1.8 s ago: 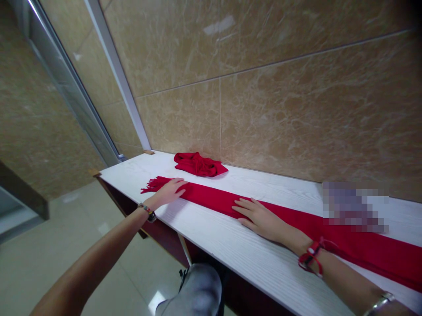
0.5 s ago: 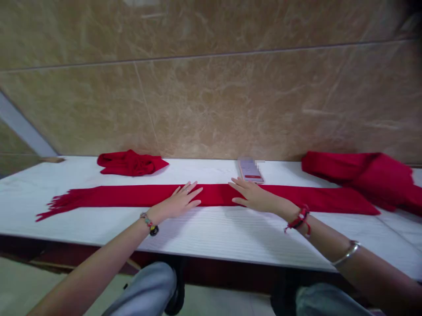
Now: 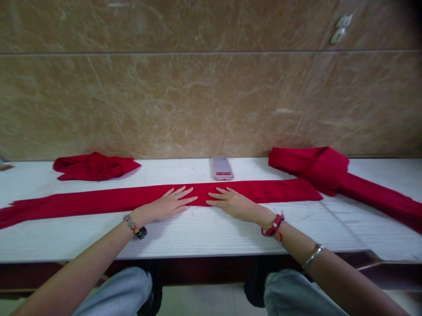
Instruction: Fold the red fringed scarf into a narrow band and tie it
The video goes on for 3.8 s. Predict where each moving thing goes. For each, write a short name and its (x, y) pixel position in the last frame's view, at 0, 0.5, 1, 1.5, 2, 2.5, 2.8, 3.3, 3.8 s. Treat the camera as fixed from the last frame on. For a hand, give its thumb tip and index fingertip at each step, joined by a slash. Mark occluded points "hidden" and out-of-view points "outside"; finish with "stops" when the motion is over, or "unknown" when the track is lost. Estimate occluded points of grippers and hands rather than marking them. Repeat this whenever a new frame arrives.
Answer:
red fringed scarf: (178, 195) (163, 195) (179, 192) (185, 191) (188, 189) (193, 188) (194, 188) (192, 190) (182, 190)
left hand: (186, 207)/(196, 198) (213, 207)/(219, 196) (244, 207)/(251, 195) (250, 203)/(254, 202) (258, 206)/(271, 205) (277, 204)/(285, 198) (277, 205)/(286, 197) (278, 206)/(287, 200) (238, 206)/(239, 193)
right hand: (219, 206)/(206, 203) (252, 195)/(242, 187) (265, 196)/(256, 195) (273, 189)/(264, 185) (283, 196)/(274, 185) (298, 195)/(288, 192) (299, 195)/(291, 195) (287, 188)/(281, 177) (280, 189)/(279, 178)

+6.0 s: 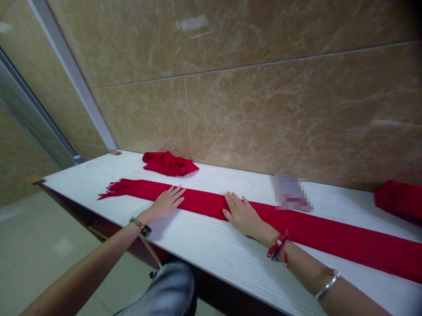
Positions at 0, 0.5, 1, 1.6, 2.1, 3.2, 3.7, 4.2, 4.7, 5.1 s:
red fringed scarf: (254, 213) (251, 213) (240, 210) (238, 202) (238, 201) (241, 204) (237, 203) (237, 201) (227, 199) (227, 198)
left hand: (181, 200)/(185, 192) (174, 189)/(174, 181) (178, 194)/(182, 187) (256, 218)/(257, 203) (263, 215)/(261, 203) (335, 248)/(340, 234) (299, 230)/(308, 222) (318, 231)/(325, 223) (272, 209)/(279, 202) (259, 206)/(261, 201)
right hand: (224, 211)/(224, 196) (200, 204)/(202, 189) (263, 217)/(257, 202) (355, 241)/(341, 223) outside/(411, 235) (413, 250)/(391, 234) outside/(409, 236) unknown

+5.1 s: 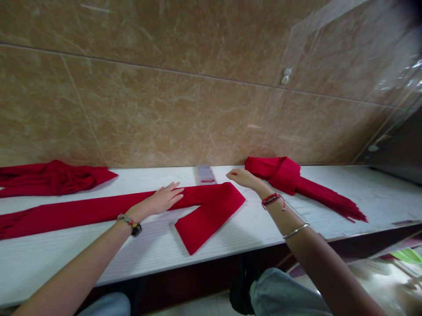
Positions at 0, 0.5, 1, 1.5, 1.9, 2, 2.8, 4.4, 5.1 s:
red fringed scarf: (152, 200) (158, 201) (155, 200) (154, 200) (155, 201) (155, 201) (156, 198) (174, 181) (175, 182)
left hand: (182, 196)/(185, 192) (204, 212)/(202, 212) (196, 210)/(193, 203) (198, 206)/(190, 191) (200, 221)/(190, 199) (199, 219)/(192, 198) (172, 221)/(176, 212) (200, 196)/(202, 188) (208, 215)/(211, 200)
right hand: (226, 177)/(225, 183) (226, 182)/(225, 184) (224, 177)/(224, 173) (214, 184)/(215, 169) (207, 203)/(204, 187) (217, 189)/(215, 177) (221, 185)/(219, 180) unknown

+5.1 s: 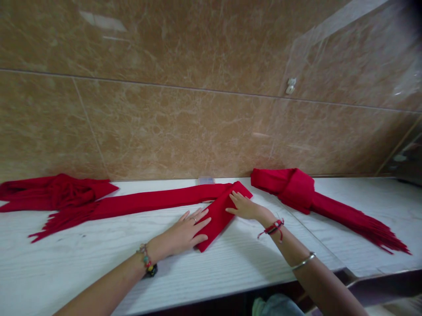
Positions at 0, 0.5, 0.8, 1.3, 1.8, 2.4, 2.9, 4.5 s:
red fringed scarf: (175, 197) (179, 198) (177, 199) (181, 197) (183, 198) stops
left hand: (208, 239)/(212, 219) (173, 208)/(174, 195) (119, 207)/(119, 200) (121, 212)/(117, 202) (128, 214)/(132, 203) (133, 215)/(126, 202) (125, 211)/(122, 202) unknown
right hand: (224, 209)/(226, 195) (207, 221)/(207, 199) (191, 239)/(183, 226) (151, 220)/(148, 206) (146, 221)/(141, 209) (144, 221)/(143, 208) (134, 227)/(132, 214) (143, 220)/(143, 208)

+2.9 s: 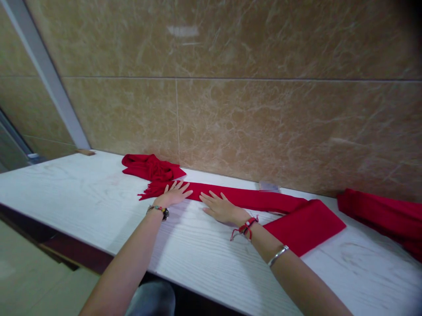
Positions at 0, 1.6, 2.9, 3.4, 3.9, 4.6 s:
red fringed scarf: (247, 198) (246, 200) (250, 201) (243, 199) (235, 197) (254, 202)
right hand: (203, 210)/(199, 198) (209, 207)/(207, 195) (209, 207)/(206, 193) (258, 218)/(249, 204) (275, 227)/(263, 220) (287, 224)/(277, 217)

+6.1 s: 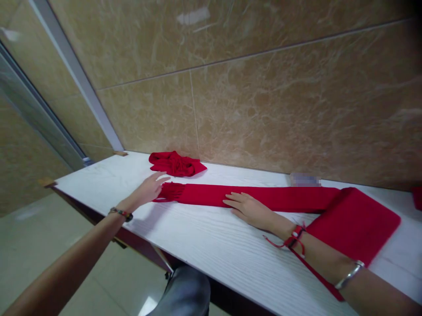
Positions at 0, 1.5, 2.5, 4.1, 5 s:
red fringed scarf: (270, 198) (272, 198) (260, 195) (258, 194) (305, 218)
left hand: (161, 186)/(171, 180) (200, 195)/(204, 193) (248, 206)/(241, 189) (195, 187)/(192, 181) (312, 194)/(309, 193)
right hand: (231, 210)/(222, 202) (231, 212)/(221, 202) (269, 216)/(263, 197) (319, 236)/(297, 218) (339, 225)/(336, 222)

